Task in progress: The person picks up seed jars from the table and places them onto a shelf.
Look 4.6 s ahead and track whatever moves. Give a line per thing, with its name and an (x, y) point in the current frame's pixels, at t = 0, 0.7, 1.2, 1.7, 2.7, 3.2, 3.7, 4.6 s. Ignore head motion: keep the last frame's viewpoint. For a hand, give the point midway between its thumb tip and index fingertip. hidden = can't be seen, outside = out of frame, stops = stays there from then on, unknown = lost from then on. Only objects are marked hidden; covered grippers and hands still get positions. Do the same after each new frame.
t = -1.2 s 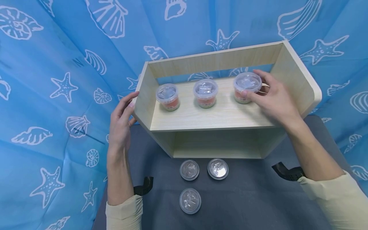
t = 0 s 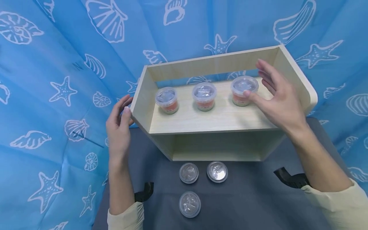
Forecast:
left hand: (134, 101) (134, 124) (141, 139) (149, 146) (164, 164) (173, 173) (180, 180) (189, 191)
right hand: (256, 78) (277, 79) (296, 77) (305, 78) (309, 80) (309, 81) stops

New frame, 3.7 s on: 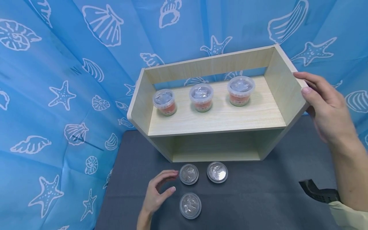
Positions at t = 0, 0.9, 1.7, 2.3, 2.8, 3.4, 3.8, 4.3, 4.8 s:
left hand: (179, 181) (189, 191) (194, 197) (197, 201) (199, 206) (199, 206) (200, 201) stops

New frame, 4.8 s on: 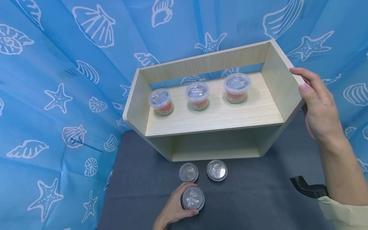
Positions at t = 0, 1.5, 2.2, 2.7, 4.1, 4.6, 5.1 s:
clear plastic seed jar: (193, 199) (192, 191) (189, 183) (187, 173) (184, 155) (184, 153) (184, 152)
left hand: (201, 199) (199, 190) (196, 182) (194, 172) (190, 153) stops

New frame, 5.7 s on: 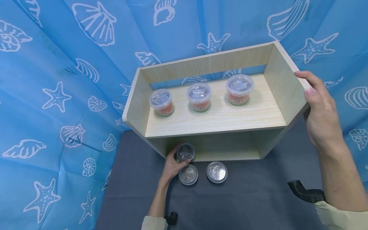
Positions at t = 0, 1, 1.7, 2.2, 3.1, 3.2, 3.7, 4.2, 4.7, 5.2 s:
clear plastic seed jar: (188, 175) (188, 175) (188, 175) (188, 175) (188, 174) (188, 174) (188, 174) (190, 174) (192, 170) (196, 162)
left hand: (190, 151) (187, 151) (183, 155) (183, 161) (192, 173) (192, 173) (193, 173) (194, 172) (197, 168) (200, 160)

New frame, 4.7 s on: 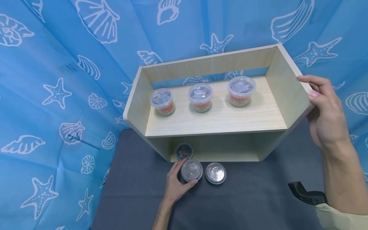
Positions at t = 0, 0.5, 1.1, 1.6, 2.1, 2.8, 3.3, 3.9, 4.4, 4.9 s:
clear plastic seed jar: (191, 171) (196, 163) (202, 154) (205, 151) (209, 151) stops
left hand: (196, 169) (200, 161) (206, 153) (209, 149) (213, 148) (213, 148) (213, 149) (213, 149) (212, 149) (210, 153)

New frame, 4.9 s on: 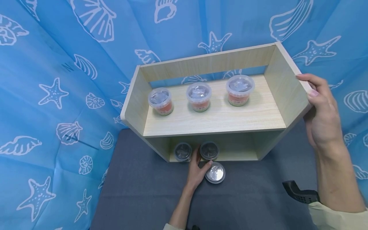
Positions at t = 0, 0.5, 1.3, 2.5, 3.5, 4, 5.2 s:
clear plastic seed jar: (214, 172) (214, 172) (214, 172) (215, 172) (217, 174) (224, 174) (237, 165)
left hand: (208, 152) (206, 158) (207, 164) (215, 171) (220, 173) (227, 172) (241, 162)

